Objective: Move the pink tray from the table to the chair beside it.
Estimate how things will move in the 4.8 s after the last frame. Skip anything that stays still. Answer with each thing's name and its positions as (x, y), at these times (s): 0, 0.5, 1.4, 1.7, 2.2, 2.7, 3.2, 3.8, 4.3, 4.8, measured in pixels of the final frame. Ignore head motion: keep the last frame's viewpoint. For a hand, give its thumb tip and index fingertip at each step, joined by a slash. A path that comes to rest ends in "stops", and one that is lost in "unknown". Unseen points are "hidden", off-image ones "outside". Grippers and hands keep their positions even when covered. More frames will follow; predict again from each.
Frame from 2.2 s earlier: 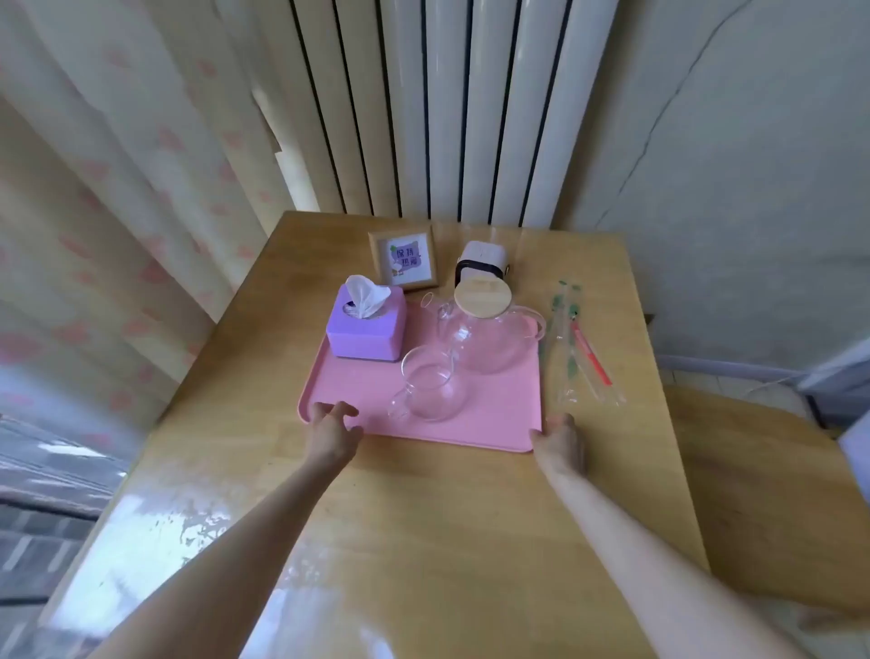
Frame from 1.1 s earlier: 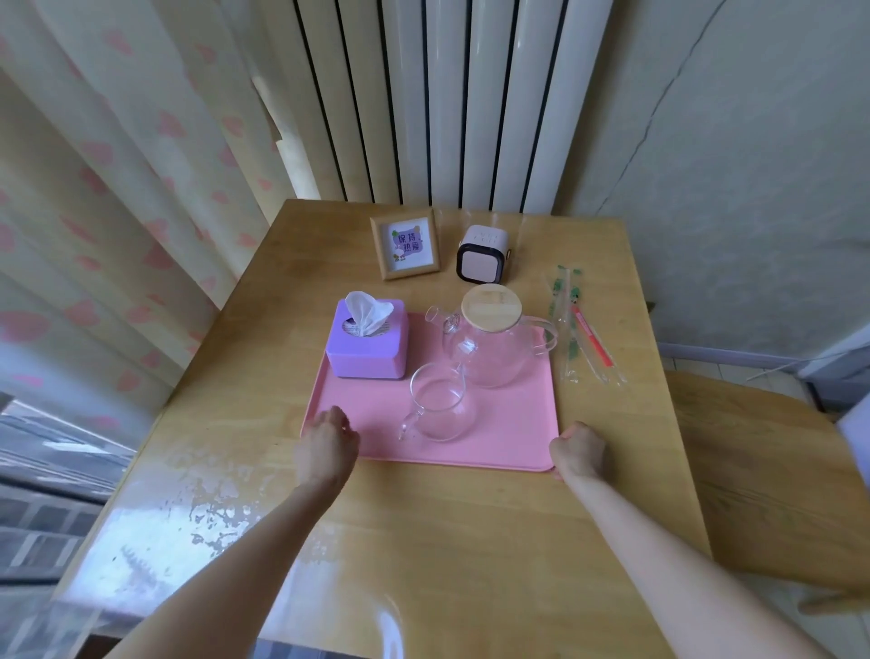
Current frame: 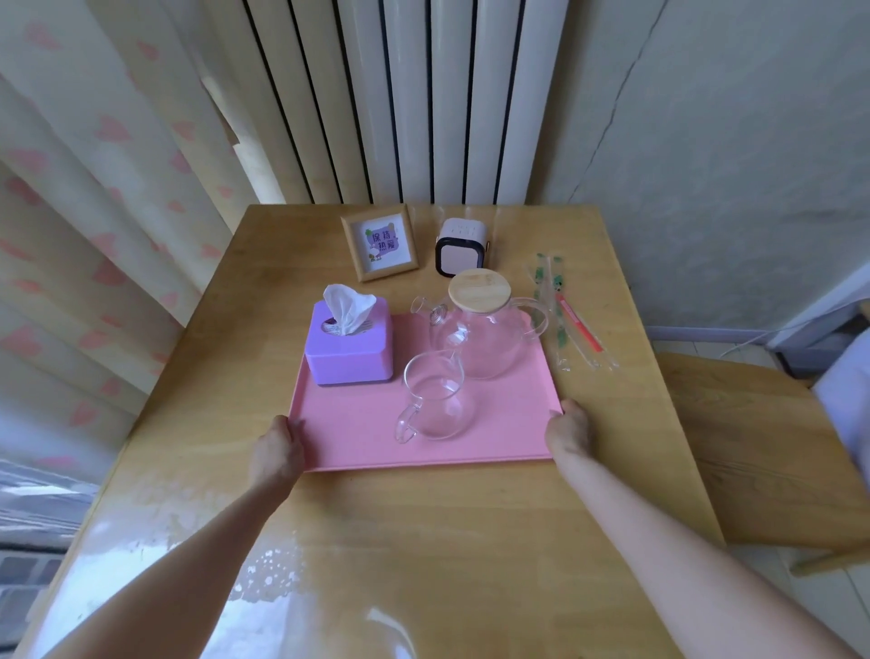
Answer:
pink plastic tray: (424, 391) (441, 362) (787, 368) (865, 386) (830, 420) (765, 429) (738, 436) (741, 429) (749, 424) (754, 424)
left hand: (290, 423)/(289, 440) (290, 383)/(291, 404) (618, 352)/(613, 374) (705, 368)/(702, 385) (705, 422)/(699, 420) (667, 428)/(666, 428) (648, 433)/(648, 433) (663, 414)/(655, 422) (696, 430)/(686, 425) (710, 442)/(681, 431)
right hand: (570, 428)/(563, 413) (596, 415)/(585, 409) outside outside outside outside (847, 479)/(840, 475) (848, 461)/(833, 471) (840, 467)/(844, 465) (831, 471)/(841, 462)

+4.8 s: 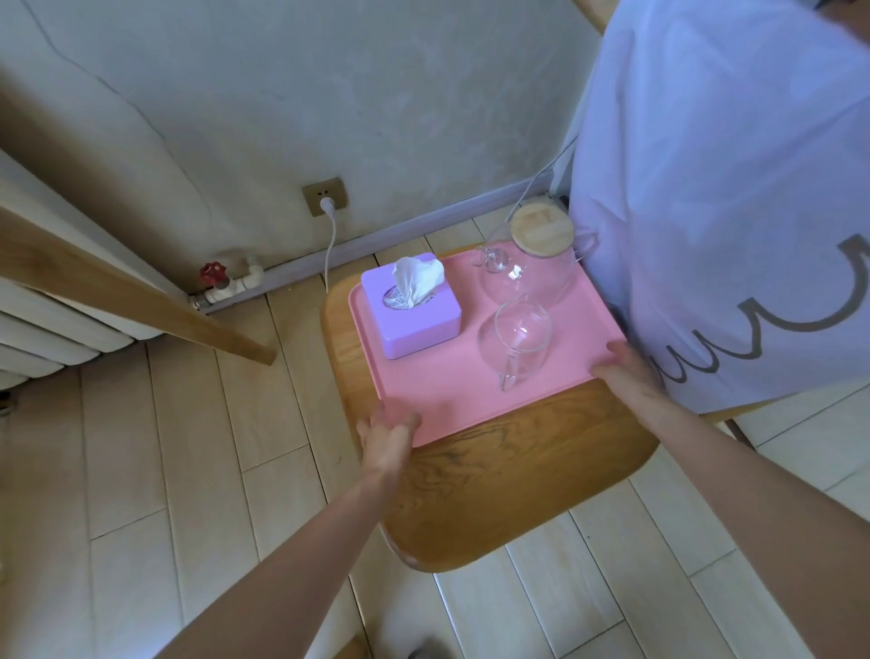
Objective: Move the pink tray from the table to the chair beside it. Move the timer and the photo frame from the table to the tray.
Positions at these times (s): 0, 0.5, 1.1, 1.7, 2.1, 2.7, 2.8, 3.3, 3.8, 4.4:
pink plastic tray: (485, 345) (452, 332) stops
white cube timer with black rim: outside outside outside outside outside hidden hidden outside (408, 371) (411, 390)
left hand: (418, 414)/(390, 402) (380, 382)/(415, 370) unknown
right hand: (593, 370)/(606, 346) (528, 323)/(513, 294) outside unknown

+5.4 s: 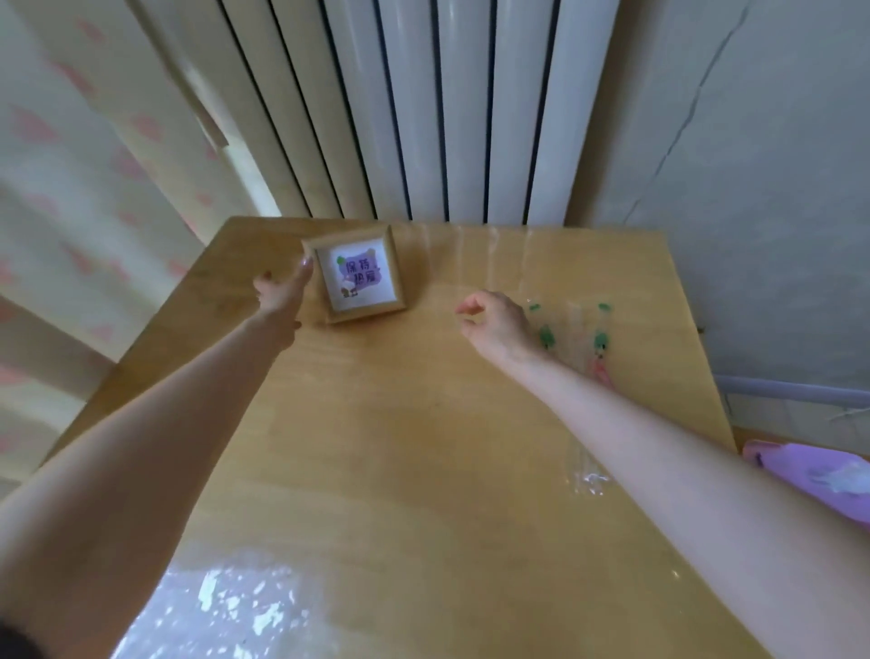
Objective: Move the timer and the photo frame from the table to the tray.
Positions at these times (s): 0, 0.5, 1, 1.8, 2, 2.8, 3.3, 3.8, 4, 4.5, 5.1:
small wooden photo frame: (355, 273) (353, 278) (515, 321) outside outside outside outside outside outside outside outside
left hand: (312, 255)/(270, 274) (330, 282)/(328, 285) (481, 318)/(493, 310) outside outside outside outside outside outside outside outside/(812, 516)
right hand: (462, 320)/(456, 311) (448, 316)/(441, 304) (600, 298)/(619, 234) outside outside outside outside outside outside outside outside

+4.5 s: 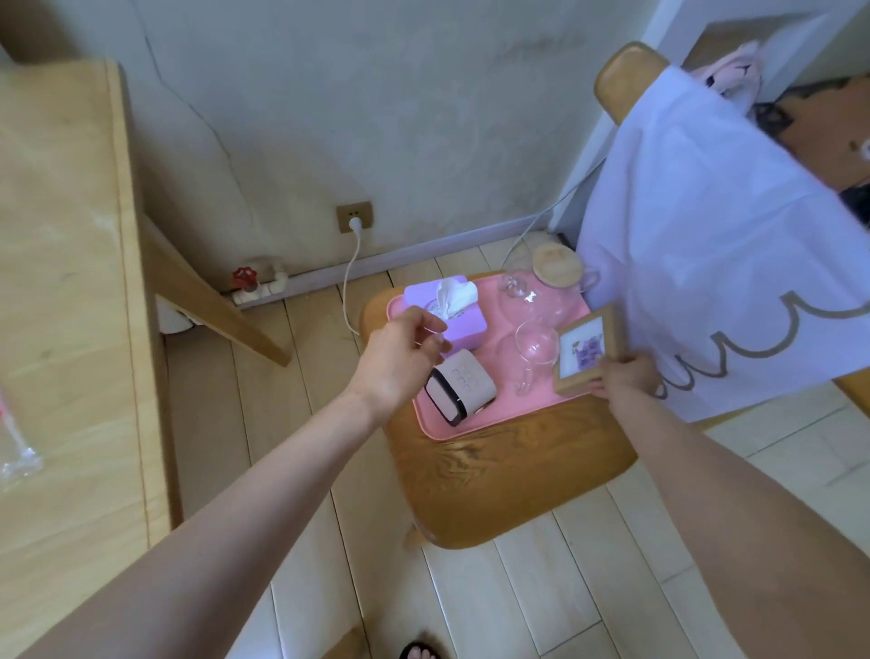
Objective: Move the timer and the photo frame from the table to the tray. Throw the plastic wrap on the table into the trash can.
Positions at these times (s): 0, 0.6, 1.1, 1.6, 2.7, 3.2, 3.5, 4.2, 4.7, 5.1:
small wooden photo frame: (587, 349) (591, 354) (565, 359) (569, 367) stops
bunch of clear plastic wrappers with red and green print: (14, 442) (14, 442) (14, 442) (14, 442) (14, 442) (14, 442) outside outside outside hidden
left hand: (431, 332)/(443, 326) (484, 413)/(432, 351) (474, 403)/(439, 347) (461, 399)/(434, 348) (340, 329)/(348, 326) outside outside outside outside unknown
right hand: (602, 366)/(612, 374) (601, 373)/(608, 369) (582, 376)/(590, 367) (582, 391)/(585, 388) (451, 314)/(434, 298) outside/(9, 327) outside outside outside unknown

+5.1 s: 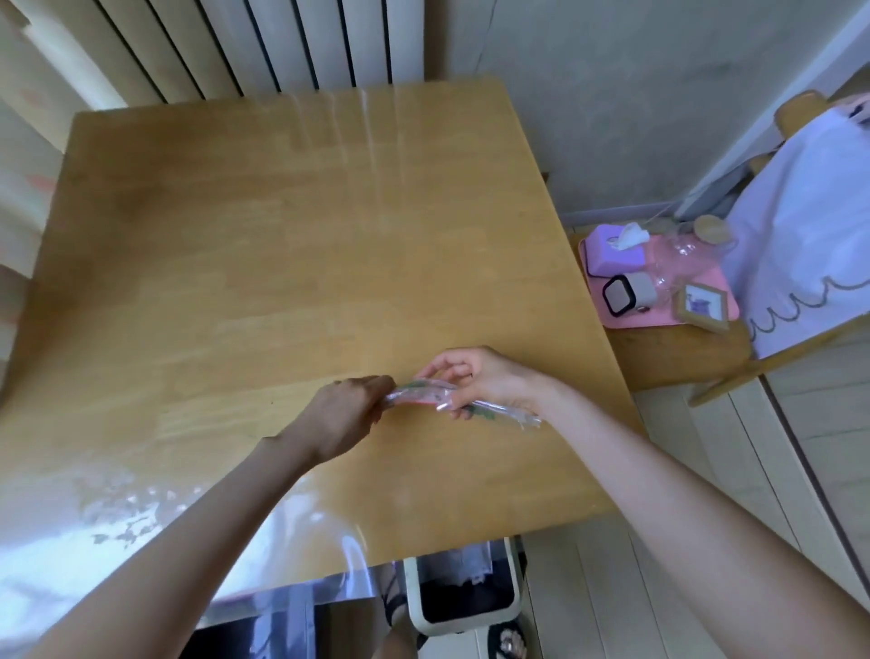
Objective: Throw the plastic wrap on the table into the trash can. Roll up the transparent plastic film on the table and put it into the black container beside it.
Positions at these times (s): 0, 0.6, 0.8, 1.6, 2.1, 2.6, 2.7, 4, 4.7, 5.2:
bunch of clear plastic wrappers with red and green print: (428, 395) (469, 540) (480, 585) (465, 573) stops
transparent plastic table film: (306, 279) (306, 279) (306, 279) (306, 279) (306, 279) (306, 279) (306, 279) (341, 296) (343, 300) (341, 314)
left hand: (380, 404)/(381, 413) (470, 599)/(451, 595) (445, 612)/(447, 629) (437, 589)/(438, 586) (449, 587)/(453, 589) (458, 601)/(474, 603) (464, 611)/(479, 604) outside/(265, 570) (219, 547)/(264, 481) (258, 567)/(268, 491)
right hand: (450, 408)/(423, 383) (533, 555)/(517, 526) (545, 612)/(522, 597) (522, 562)/(510, 565) (491, 571)/(493, 553) (498, 593)/(481, 587) (504, 596)/(485, 593) (395, 575)/(348, 519) (379, 465)/(376, 477) (371, 486)/(378, 444)

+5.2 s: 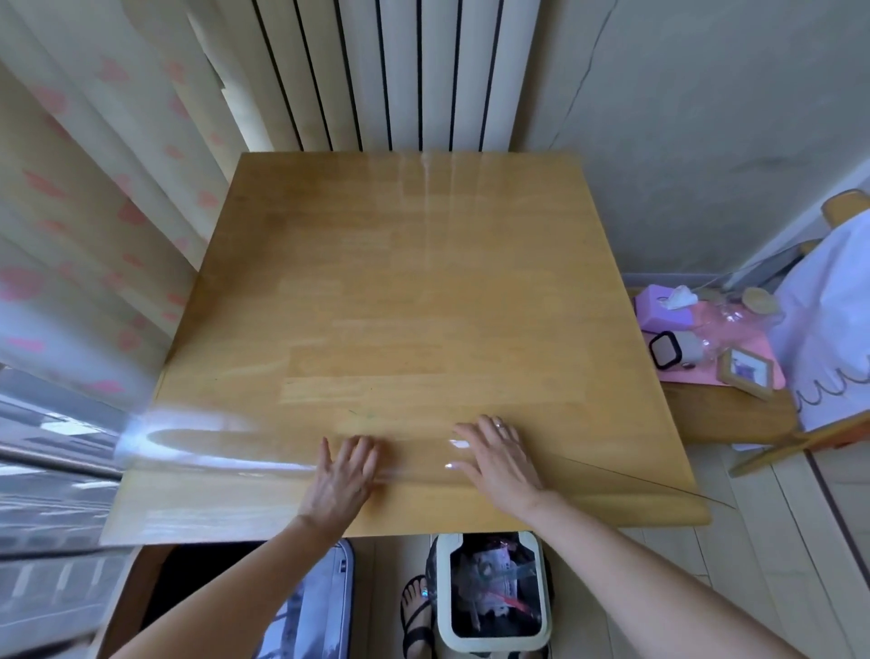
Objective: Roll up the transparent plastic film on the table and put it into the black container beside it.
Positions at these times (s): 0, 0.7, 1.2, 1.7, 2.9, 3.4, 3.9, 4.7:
left hand: (343, 520)/(360, 458) (359, 503)/(357, 454) (378, 453)/(367, 426) (382, 465)/(375, 403) (387, 423)/(387, 364) (386, 355)/(380, 340) (388, 379)/(382, 321) (367, 361)/(373, 319)
right hand: (450, 462)/(456, 432) (545, 510)/(508, 449) (524, 444)/(505, 425) (499, 406)/(502, 396) (490, 384)/(480, 356) (492, 374)/(482, 342) (488, 340)/(487, 309) (478, 343)/(456, 305)

